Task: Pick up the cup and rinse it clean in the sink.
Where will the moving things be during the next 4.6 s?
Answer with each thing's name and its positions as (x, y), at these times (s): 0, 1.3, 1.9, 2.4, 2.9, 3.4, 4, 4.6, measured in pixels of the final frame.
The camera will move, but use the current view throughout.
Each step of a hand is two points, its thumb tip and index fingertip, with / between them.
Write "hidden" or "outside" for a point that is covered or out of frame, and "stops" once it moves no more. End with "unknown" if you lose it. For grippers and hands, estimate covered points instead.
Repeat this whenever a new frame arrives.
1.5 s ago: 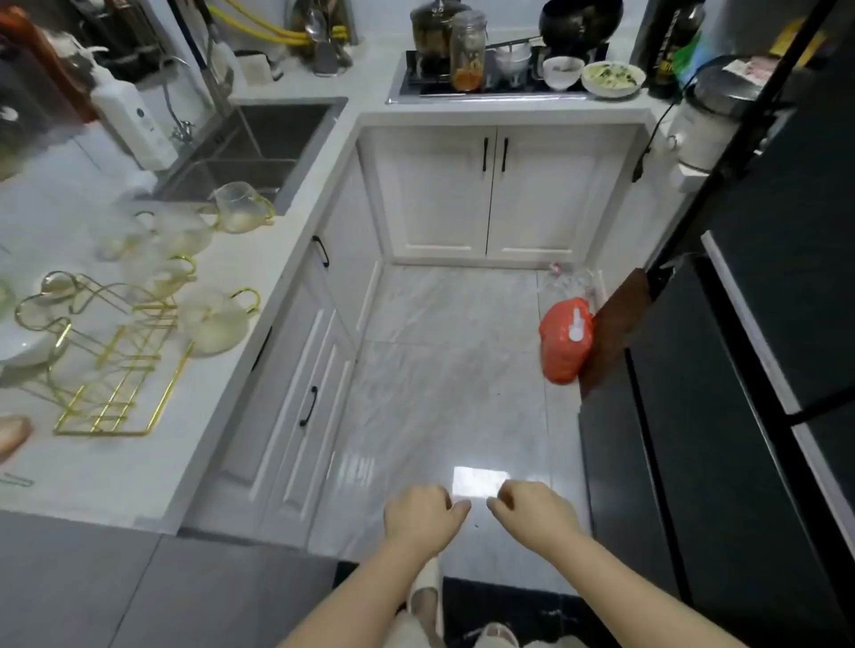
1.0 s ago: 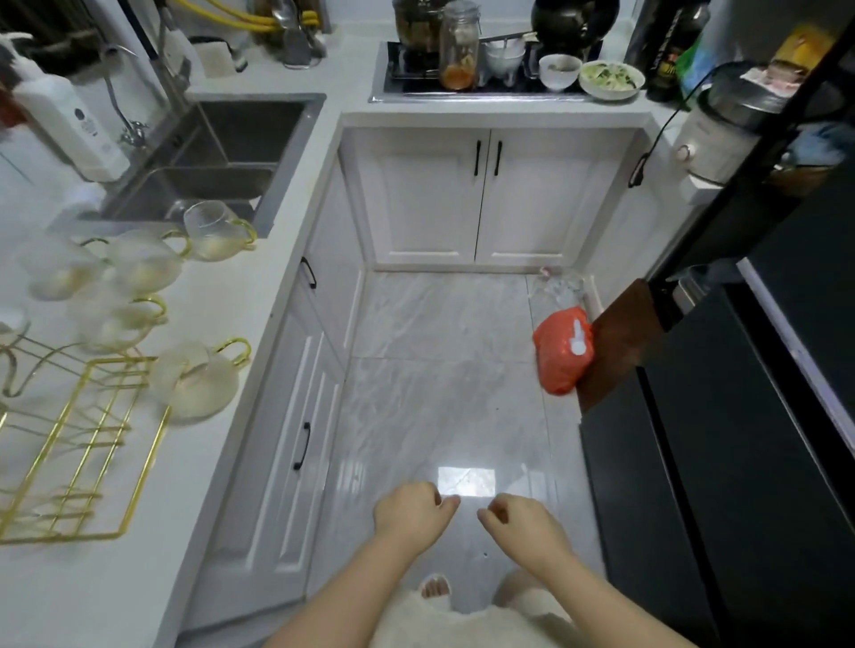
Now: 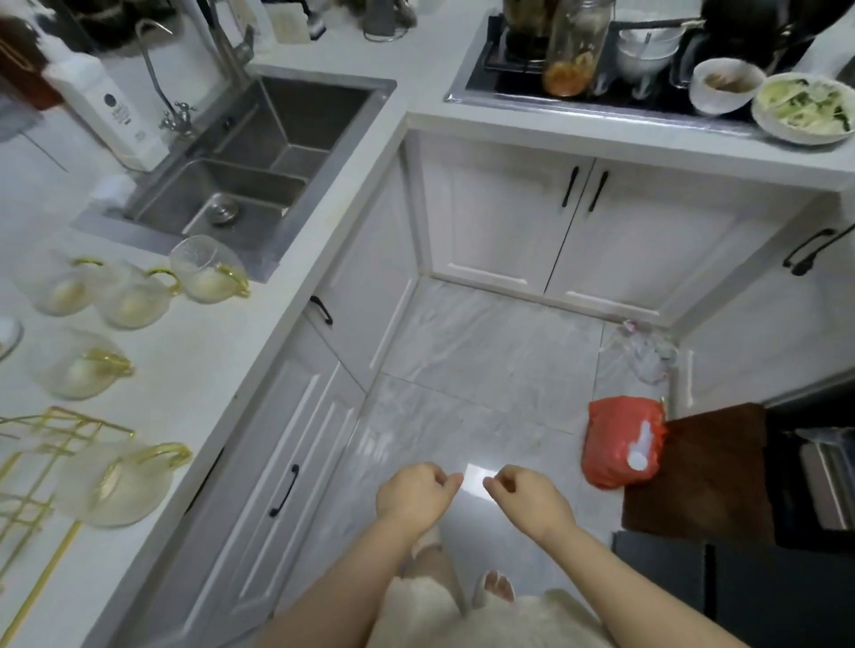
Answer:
textured glass cup with gold handle: (206, 269) (206, 269) (206, 269) (206, 269) (206, 269) (205, 266) (202, 243) (233, 104)
left hand: (458, 470)/(445, 481) (435, 225)/(439, 238) (366, 200)/(370, 207) (290, 192)/(299, 204) (233, 204)/(242, 212) (212, 241)/(187, 252) (209, 226)/(168, 241) (235, 109)/(211, 90)
right hand: (487, 474)/(496, 492) (453, 215)/(472, 220) (379, 193)/(394, 199) (303, 187)/(307, 194) (258, 208)/(258, 214) (225, 244)/(186, 246) (217, 228)/(173, 215) (245, 101)/(224, 76)

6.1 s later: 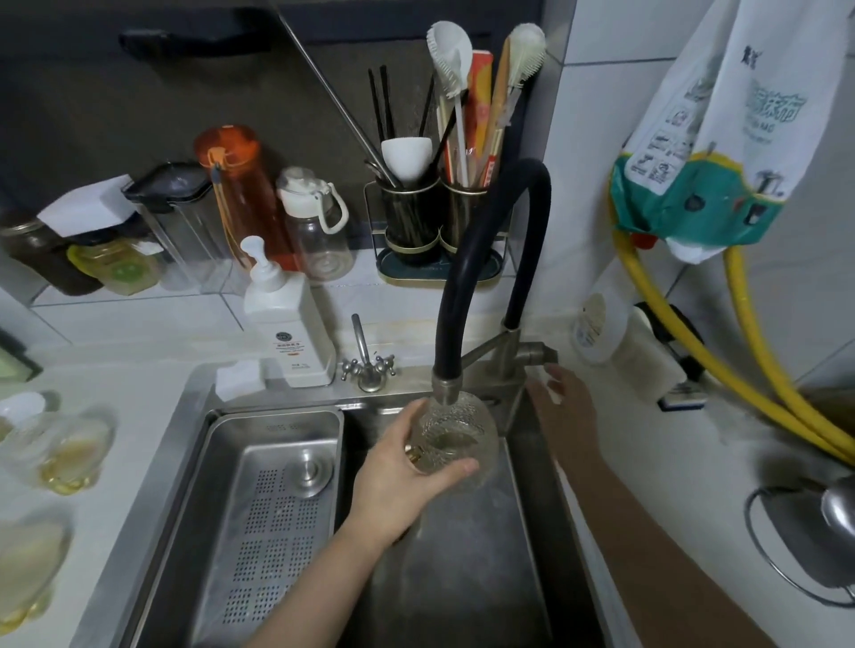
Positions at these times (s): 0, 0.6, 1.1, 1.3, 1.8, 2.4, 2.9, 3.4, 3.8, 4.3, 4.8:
textured glass cup with gold handle: (454, 438) (458, 428) (451, 435) (446, 441) (441, 456) (426, 462) (443, 470) (440, 453) (429, 451) (433, 452) (437, 438)
left hand: (479, 468)/(437, 401) (483, 457)/(451, 394) (478, 463)/(442, 397) (469, 470)/(436, 401) (456, 493)/(434, 414) (430, 484)/(410, 427) (438, 460)/(398, 410) (435, 416)/(430, 401) (417, 405)/(417, 395) (405, 408)/(411, 400) (419, 419)/(422, 403)
right hand: (532, 380)/(535, 378) (559, 361)/(551, 371) (560, 363)/(554, 369) (524, 392)/(532, 377) (445, 494)/(452, 423) (406, 513)/(415, 452) (444, 449)/(441, 449) (437, 421)/(450, 412) (423, 413)/(440, 398) (439, 432)/(445, 422) (428, 457)/(435, 406)

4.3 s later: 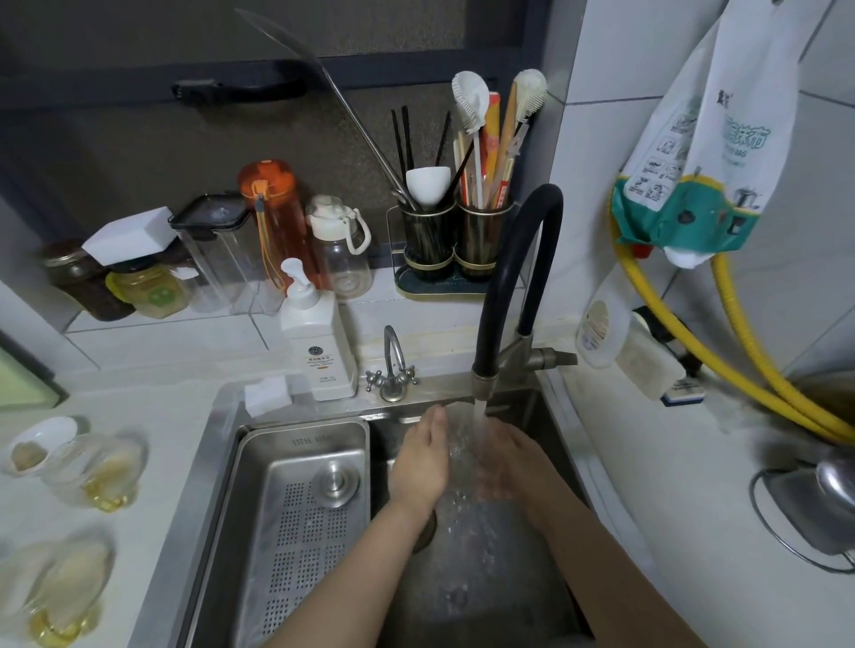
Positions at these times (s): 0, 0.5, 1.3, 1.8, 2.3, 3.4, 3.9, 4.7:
left hand: (441, 407)/(442, 403) (454, 418)/(452, 404) (468, 408)/(472, 410) (468, 411)/(465, 410) (468, 415)/(466, 411) (474, 423)/(471, 421) (468, 427)/(468, 428) (480, 432)/(452, 406)
right hand: (473, 428)/(475, 420) (465, 451)/(466, 406) (456, 472)/(451, 434) (462, 462)/(455, 444) (458, 477)/(465, 464) (443, 494)/(445, 456) (461, 491)/(462, 475) (480, 440)/(463, 452)

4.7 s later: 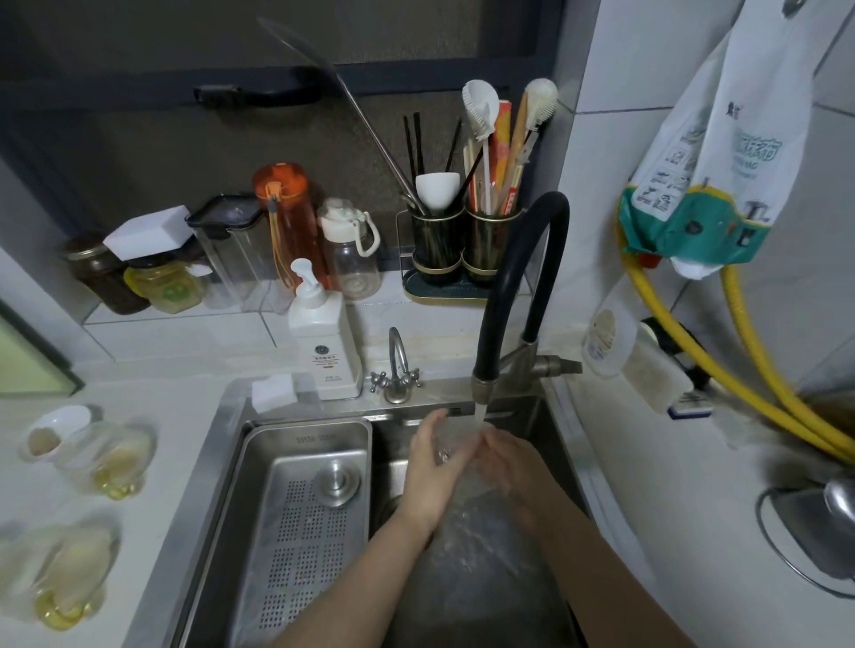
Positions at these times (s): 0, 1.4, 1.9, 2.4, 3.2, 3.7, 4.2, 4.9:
textured glass cup with gold handle: (465, 454) (460, 438) (463, 438) (474, 450) (489, 446) (498, 429) (486, 434) (474, 517)
left hand: (479, 436)/(453, 409) (456, 410)/(449, 392) (470, 416)/(446, 396) (472, 479)/(456, 415) (501, 490)/(476, 418) (531, 459)/(494, 396) (517, 467)/(478, 405) (477, 493)/(462, 475)
right hand: (479, 445)/(462, 456) (466, 418)/(448, 427) (464, 416)/(445, 420) (464, 440)/(463, 452) (491, 464)/(489, 418) (547, 389)/(563, 370) (547, 387)/(557, 364) (474, 535)/(487, 473)

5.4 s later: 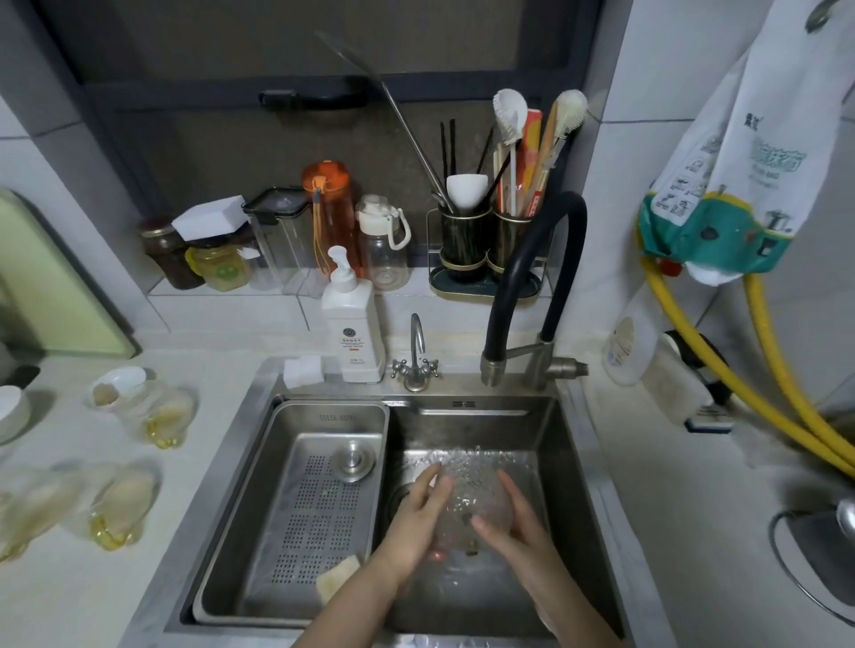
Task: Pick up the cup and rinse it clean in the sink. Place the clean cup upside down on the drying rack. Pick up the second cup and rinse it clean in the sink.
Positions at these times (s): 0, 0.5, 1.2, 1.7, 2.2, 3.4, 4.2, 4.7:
textured glass cup with gold handle: (472, 505) (484, 491) (382, 472) outside outside outside outside outside
left hand: (452, 474)/(442, 455) (470, 466)/(459, 445) (363, 454)/(363, 435) outside outside outside outside outside
right hand: (468, 518)/(496, 464) (478, 481)/(495, 449) (385, 478)/(395, 463) outside/(1, 558) outside outside outside outside

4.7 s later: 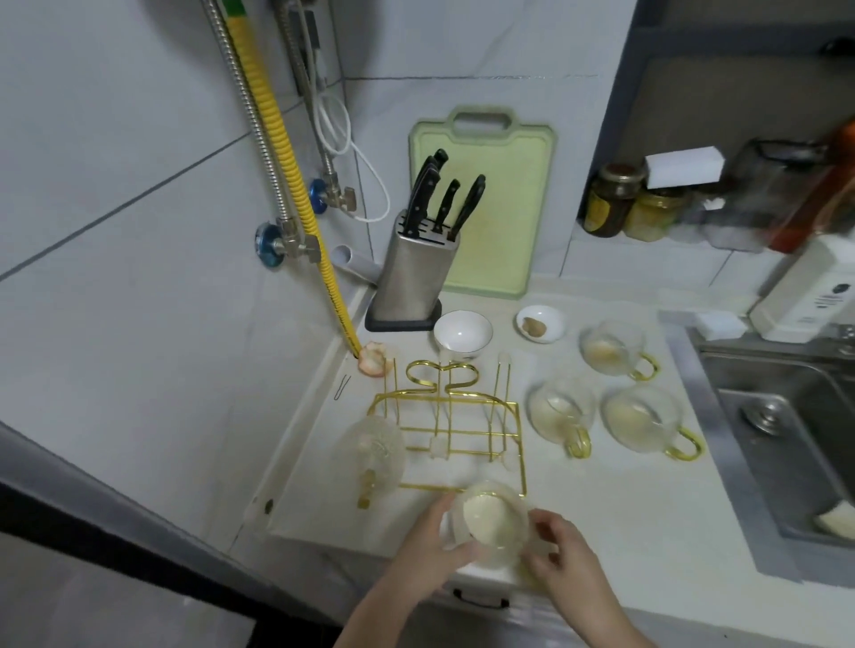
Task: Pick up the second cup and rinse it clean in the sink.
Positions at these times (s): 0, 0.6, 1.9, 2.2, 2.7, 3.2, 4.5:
textured glass cup with gold handle: (489, 522) (547, 536) outside outside outside outside outside
left hand: (485, 543)/(457, 484) (577, 579)/(533, 508) outside outside outside outside outside
right hand: (521, 560)/(522, 520) (586, 576)/(584, 538) outside outside outside outside outside

